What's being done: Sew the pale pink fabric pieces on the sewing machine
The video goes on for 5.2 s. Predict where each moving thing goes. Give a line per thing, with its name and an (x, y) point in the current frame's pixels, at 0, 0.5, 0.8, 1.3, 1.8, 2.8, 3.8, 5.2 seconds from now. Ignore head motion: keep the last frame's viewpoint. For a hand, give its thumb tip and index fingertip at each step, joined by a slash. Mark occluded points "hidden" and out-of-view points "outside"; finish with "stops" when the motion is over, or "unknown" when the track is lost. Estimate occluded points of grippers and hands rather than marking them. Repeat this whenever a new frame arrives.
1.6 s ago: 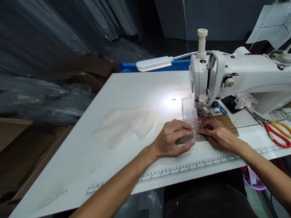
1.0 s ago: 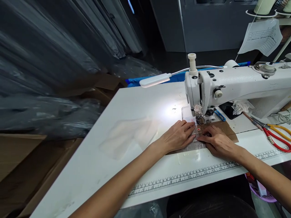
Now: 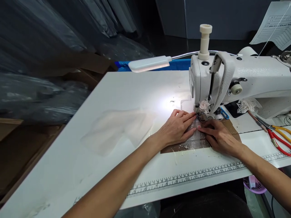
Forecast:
sheer pale pink fabric piece: (195, 131) (195, 131) (195, 131) (196, 130) (194, 122) (192, 118) (194, 121) (192, 117)
left hand: (196, 127)/(198, 118) (196, 128)/(199, 119) (196, 129)/(199, 119) (197, 129)/(197, 118) (197, 130)/(198, 128) (198, 127)/(197, 120) (197, 138)/(199, 136) (199, 143)/(197, 140)
right hand: (206, 133)/(196, 130) (206, 133)/(195, 130) (207, 133)/(195, 131) (207, 133)/(196, 131) (207, 133)/(196, 130) (207, 133)/(196, 127) (209, 123)/(204, 124) (207, 130)/(198, 127)

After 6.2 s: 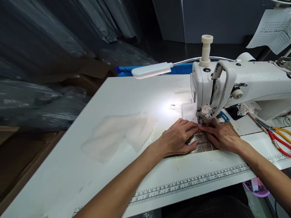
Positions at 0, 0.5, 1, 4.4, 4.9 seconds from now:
sheer pale pink fabric piece: (191, 116) (190, 114) (189, 112) (191, 106) (191, 106)
left hand: (197, 140)/(200, 131) (197, 137)/(199, 125) (198, 135)/(198, 123) (102, 120)/(107, 119) (108, 125)/(115, 125)
right hand: (206, 132)/(198, 128) (208, 130)/(200, 127) (210, 119)/(212, 127) unknown

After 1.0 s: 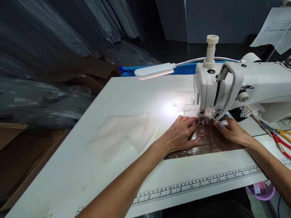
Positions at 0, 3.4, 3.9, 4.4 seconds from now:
sheer pale pink fabric piece: (191, 113) (193, 107) stops
sheer pale pink fabric piece: hidden (126, 132) (126, 134) (176, 153)
left hand: (200, 137)/(200, 124) (105, 120)/(110, 118) (111, 125)/(118, 125) (183, 165)/(188, 160)

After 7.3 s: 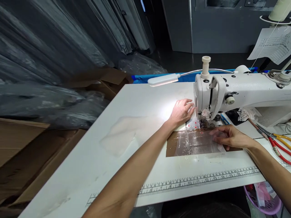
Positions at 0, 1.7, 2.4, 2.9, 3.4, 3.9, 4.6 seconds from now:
sheer pale pink fabric piece: (204, 141) (196, 134) (204, 140) (199, 138) (196, 139) (194, 138) (193, 138)
left hand: (195, 109)/(193, 109) (183, 122)/(177, 128) (196, 152)/(201, 137) (190, 136)/(193, 130) (191, 138)/(190, 128) (191, 134)/(185, 125) (193, 134)/(186, 126)
right hand: (211, 142)/(207, 136) (203, 124)/(205, 130) (211, 132)/(215, 132) (203, 139)/(207, 138) (205, 138)/(197, 136) (205, 137)/(198, 133) (209, 138)/(199, 138)

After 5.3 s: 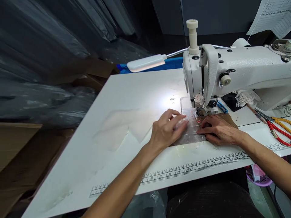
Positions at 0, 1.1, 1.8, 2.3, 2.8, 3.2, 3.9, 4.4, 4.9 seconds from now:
sheer pale pink fabric piece: (191, 128) (192, 126) (193, 126) (194, 125) (192, 120) (190, 118) (189, 113) (190, 113) (191, 117)
left hand: (186, 120)/(184, 117) (195, 122)/(197, 114) (194, 122)/(196, 113) (195, 122)/(196, 113) (194, 130)/(197, 125) (195, 129)/(196, 122) (193, 115)/(193, 110) (190, 118)/(193, 117) (194, 127)/(194, 128)
right hand: (205, 134)/(195, 134) (204, 128)/(194, 125) (205, 128)/(194, 123) (204, 127)/(194, 124) (205, 127)/(194, 124) (204, 127)/(194, 123) (204, 127)/(195, 122) (209, 118)/(201, 116) (208, 119)/(201, 119)

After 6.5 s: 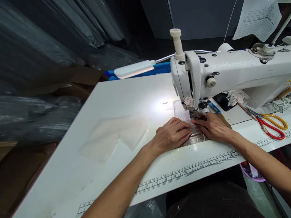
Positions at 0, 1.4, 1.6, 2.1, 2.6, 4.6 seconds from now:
sheer pale pink fabric piece: (185, 118) (181, 112) (182, 111) (180, 108) (179, 107) (170, 108)
left hand: (191, 131)/(190, 133) (188, 136)/(191, 126) (188, 135)/(192, 125) (187, 131)/(190, 120) (189, 130)/(189, 117) (163, 112)/(168, 100)
right hand: (201, 125)/(192, 123) (197, 127)/(190, 122) (197, 127)/(190, 123) (196, 125)/(189, 120) (200, 109)/(202, 119) unknown

